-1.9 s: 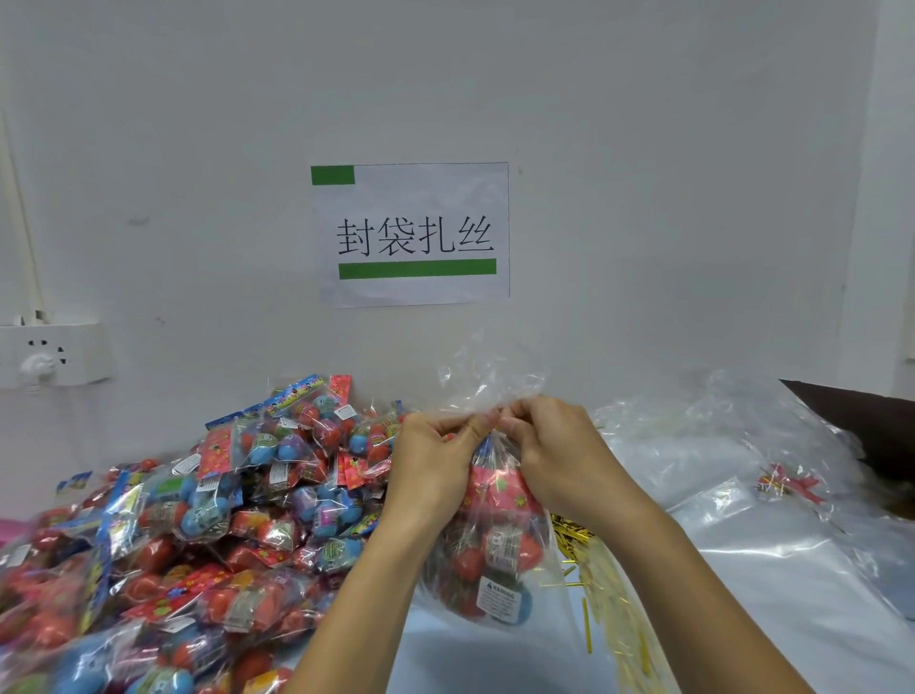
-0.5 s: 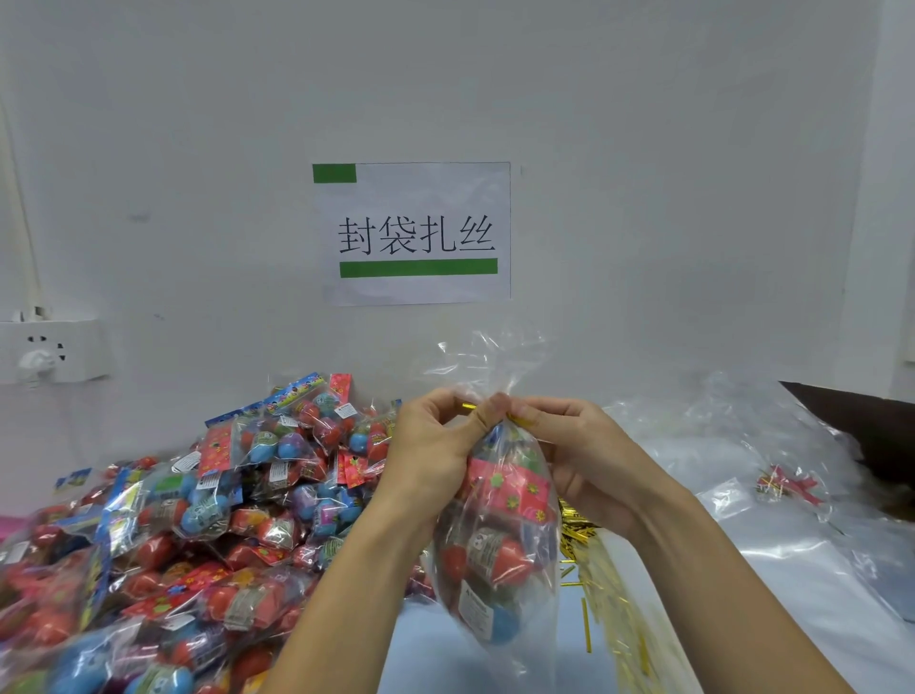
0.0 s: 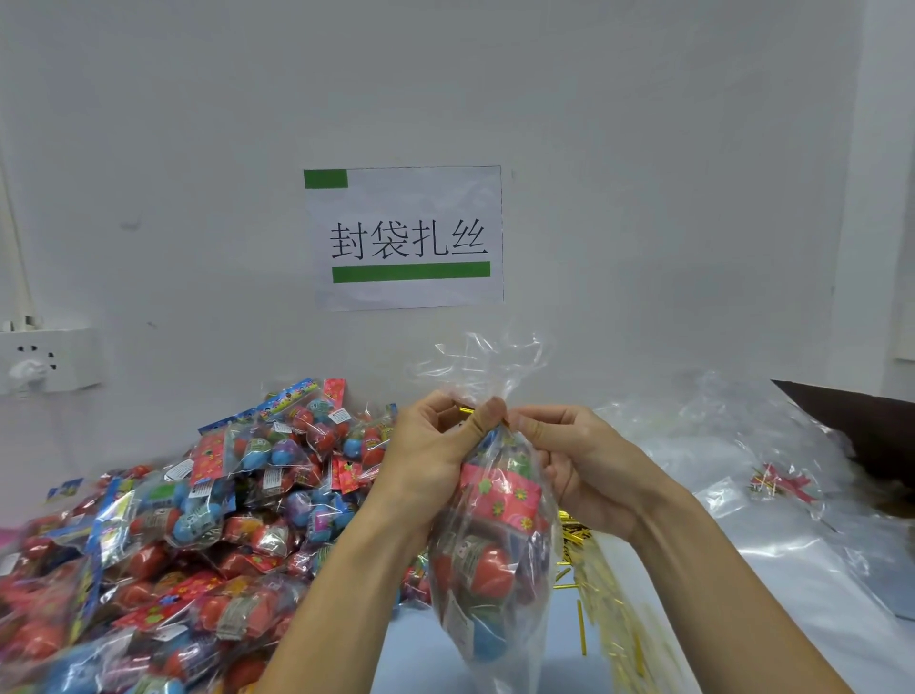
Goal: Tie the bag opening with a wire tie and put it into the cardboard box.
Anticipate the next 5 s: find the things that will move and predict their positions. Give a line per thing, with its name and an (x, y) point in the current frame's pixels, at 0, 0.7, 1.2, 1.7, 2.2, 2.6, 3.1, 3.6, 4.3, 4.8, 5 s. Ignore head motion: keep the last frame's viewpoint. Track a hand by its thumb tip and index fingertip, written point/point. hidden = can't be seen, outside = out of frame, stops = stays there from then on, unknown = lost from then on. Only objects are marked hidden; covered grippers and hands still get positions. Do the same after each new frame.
clear bag filled with toy packets: (493, 537) (501, 527) (516, 524) (530, 524) (534, 515) (524, 519) (520, 537) (525, 545) (516, 531) stops
gold twist tie: (483, 412) (499, 405) (510, 400) (511, 412) (507, 409) (490, 423) hidden hidden (487, 433) (488, 433) (494, 431)
left hand: (509, 400)/(500, 418) (509, 399)/(494, 425) (525, 398)/(525, 404) (505, 417)/(520, 417) (493, 403)/(502, 404) (482, 400)/(495, 437) (488, 435)/(490, 452) (482, 443)/(481, 454) (483, 436)/(486, 445) (480, 437)/(485, 425) (474, 429)/(499, 421)
right hand: (502, 421)/(480, 428) (501, 408)/(483, 424) (519, 405)/(514, 429) (512, 412)/(507, 444) (512, 402)/(503, 426) (497, 416)/(494, 435) (488, 435)/(490, 455) (499, 439)/(502, 472) (492, 426)/(487, 446) (491, 431)/(482, 453) (501, 436)/(490, 452)

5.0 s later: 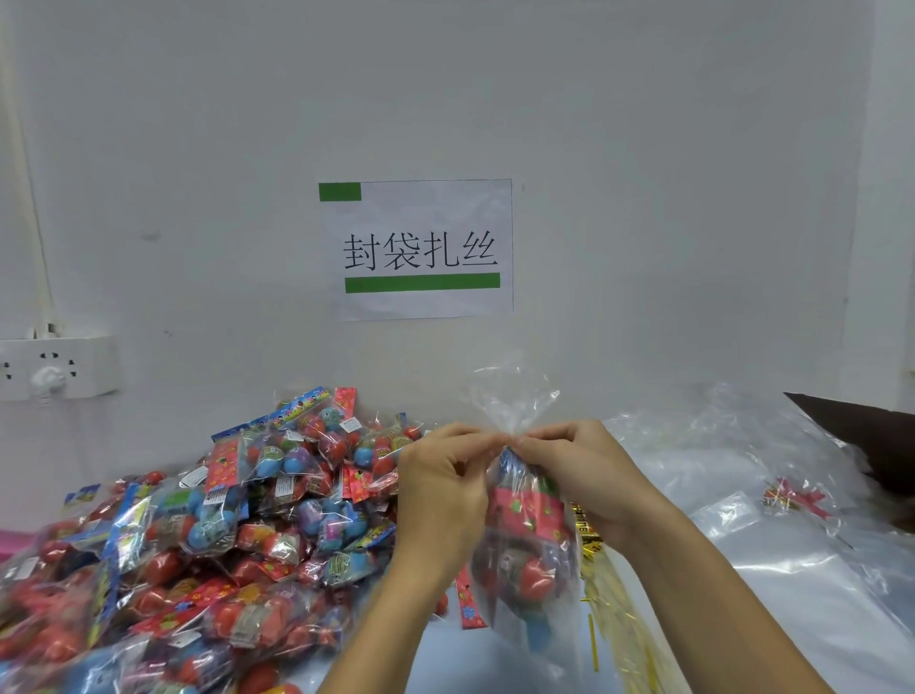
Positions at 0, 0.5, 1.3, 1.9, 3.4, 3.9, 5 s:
clear bag filled with toy packets: (523, 547) (538, 542) (539, 521) (525, 452) hidden hidden hidden
gold twist tie: (506, 442) (520, 437) (544, 429) (596, 380) hidden hidden hidden
empty clear plastic bag: hidden hidden hidden hidden hidden (776, 675) (657, 518)
left hand: (486, 440)/(512, 432) (505, 462)/(532, 433) (492, 441)/(506, 444) (503, 419)/(497, 423) (502, 461)/(518, 452) (514, 462)/(534, 471) (510, 454)/(498, 425)
right hand: (513, 448)/(502, 463) (528, 442)/(512, 452) (543, 426)/(535, 446) (581, 386)/(572, 387) outside (681, 564)/(679, 545) (612, 447)/(615, 449)

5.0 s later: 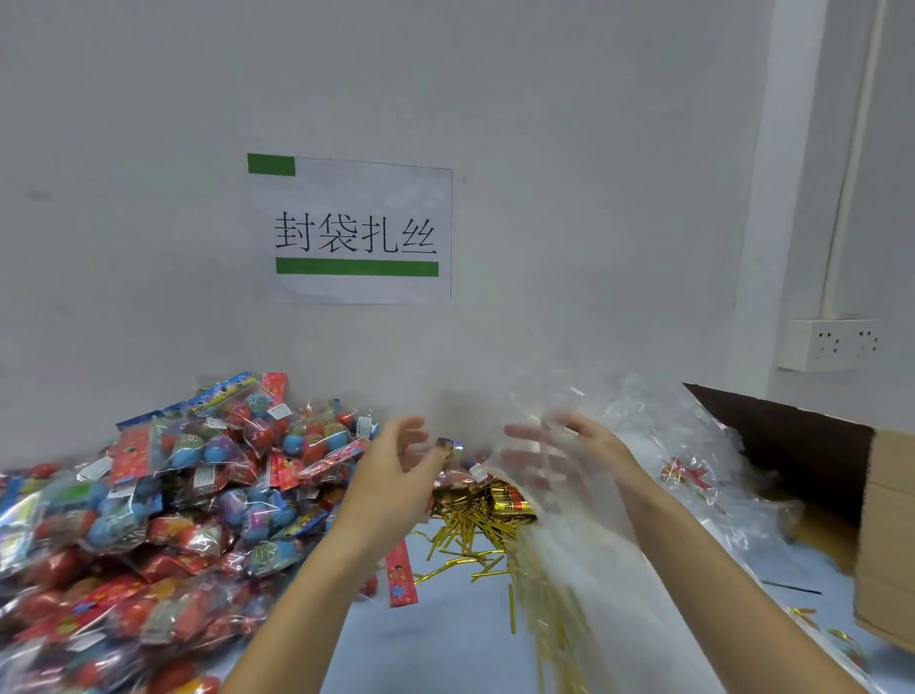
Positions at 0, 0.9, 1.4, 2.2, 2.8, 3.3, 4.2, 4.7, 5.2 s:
empty clear plastic bag: (569, 494) (458, 464) (461, 454) (454, 423) (434, 454) (410, 501) (435, 484) (423, 488) (423, 501)
left hand: (441, 439)/(430, 411) (386, 414)/(369, 430) (409, 426)/(376, 390) (400, 433)/(390, 440) (393, 454)/(390, 464) (414, 440)/(397, 452) (370, 426)/(339, 407) (333, 449)/(337, 450) (417, 456)/(393, 411)
right hand: (535, 432)/(537, 433) (490, 378)/(467, 400) (513, 421)/(504, 424) (514, 424)/(503, 426) (475, 418)/(472, 375) (385, 436)/(389, 458) (457, 432)/(455, 433) (460, 439)/(430, 408) (408, 486)/(406, 442)

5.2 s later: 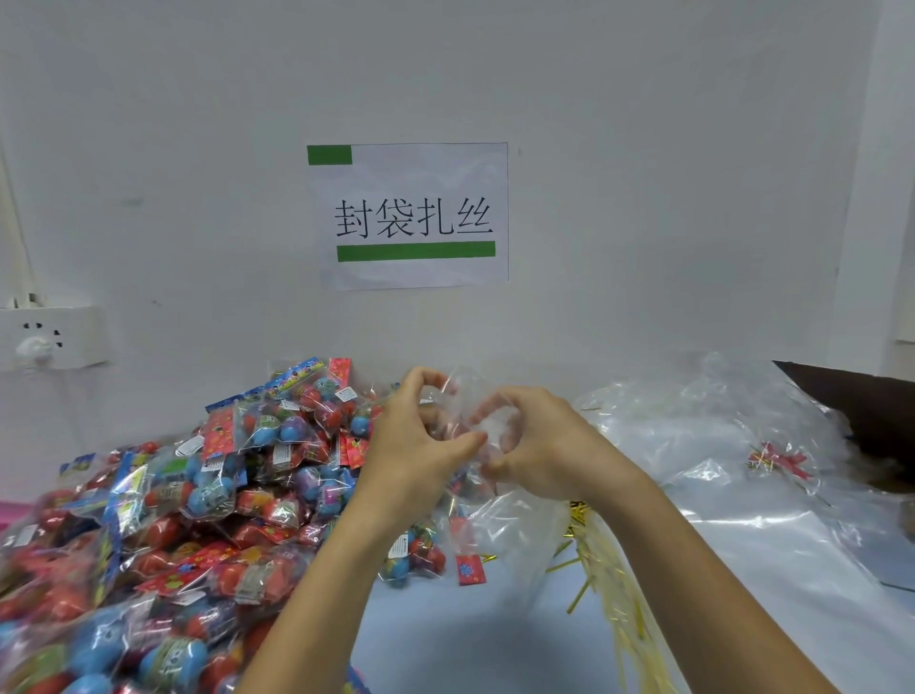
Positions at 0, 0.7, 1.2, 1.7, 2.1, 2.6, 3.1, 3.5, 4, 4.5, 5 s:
empty clear plastic bag: (493, 479) (485, 458) (480, 435) (488, 441) (504, 428) (462, 492) (487, 479) (501, 483) (478, 489) (499, 485) (459, 453)
left hand: (484, 435)/(458, 389) (465, 461)/(437, 430) (379, 440)/(389, 432) (410, 438)/(414, 426) (457, 439)/(438, 395) (442, 419)/(442, 458) (452, 418)/(462, 425) (453, 424)/(447, 438) (484, 422)/(491, 452) (459, 421)/(469, 415) (380, 386)/(389, 387)
right hand: (475, 465)/(472, 421) (519, 410)/(509, 393) (575, 426)/(559, 392) (559, 421)/(551, 399) (604, 410)/(589, 379) (540, 429)/(496, 407) (533, 379)/(522, 373) (523, 414)/(538, 426) (508, 425)/(498, 414) (514, 414)/(515, 424) (573, 440)/(532, 369)

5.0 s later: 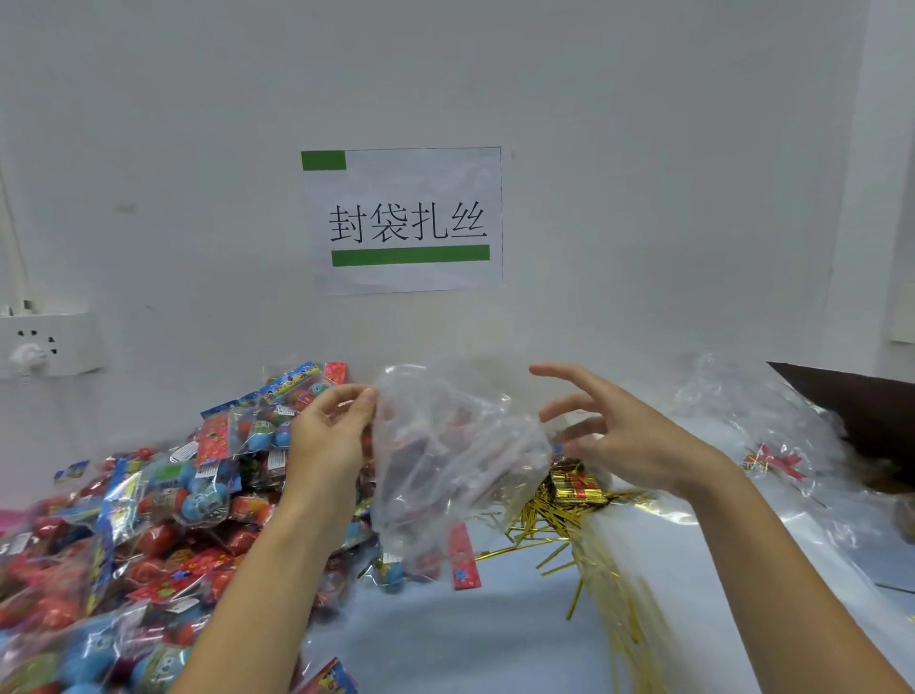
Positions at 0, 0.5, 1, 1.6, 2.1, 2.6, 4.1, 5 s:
empty clear plastic bag: (450, 458) (435, 479) (542, 485) (578, 565) (585, 581) stops
red-topped packets of toy eggs: (416, 558) (416, 558) (416, 558) (429, 546) (475, 442) (492, 469) (506, 514) (499, 449)
left hand: (373, 391)/(382, 392) (387, 432)/(399, 433) (389, 465)/(409, 460) (410, 541)/(427, 526) (471, 459)/(472, 438) (430, 454)/(432, 443) (410, 444)/(428, 420) (496, 429)/(486, 420)
right hand: (565, 443)/(524, 372) (497, 427)/(493, 422) (611, 466)/(614, 474) (536, 463)/(528, 454) (508, 426)/(489, 458) (517, 458)/(510, 457) (508, 478)/(498, 486) (515, 417)/(500, 437)

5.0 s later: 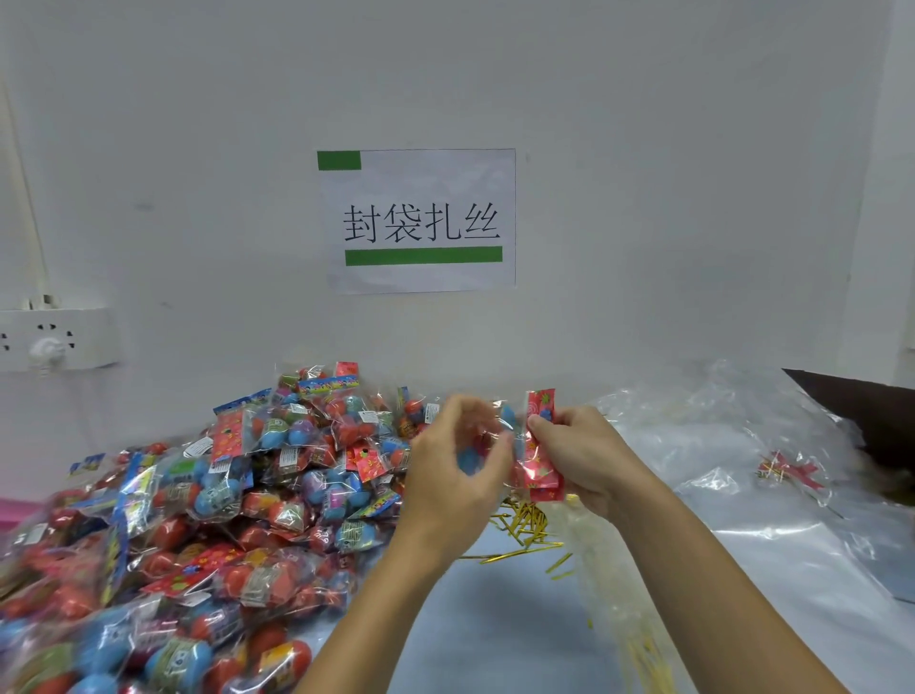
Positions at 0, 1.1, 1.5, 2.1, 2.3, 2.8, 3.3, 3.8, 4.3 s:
empty clear plastic bag: (615, 587) (615, 587) (671, 532) (528, 548) (553, 516) (540, 488) (520, 486) (529, 492) (526, 484)
red-topped packets of toy eggs: (515, 451) (656, 406) (721, 395) (683, 402) (663, 404) (651, 405) (593, 396) (547, 440) (540, 456)
left hand: (510, 431)/(500, 421) (562, 479)/(555, 444) (603, 512)/(666, 467) (457, 486)/(493, 483) (568, 534)/(560, 504) (507, 472)/(499, 509) (478, 447)/(487, 470) (476, 444)/(488, 459) (486, 434)/(493, 448)
right hand: (528, 420)/(512, 439) (638, 397)/(637, 393) (700, 375)/(697, 377) (659, 386)/(666, 389) (640, 391)/(647, 394) (627, 391)/(635, 395) (578, 377)/(566, 383) (531, 424)/(523, 436) (517, 454)/(543, 439)

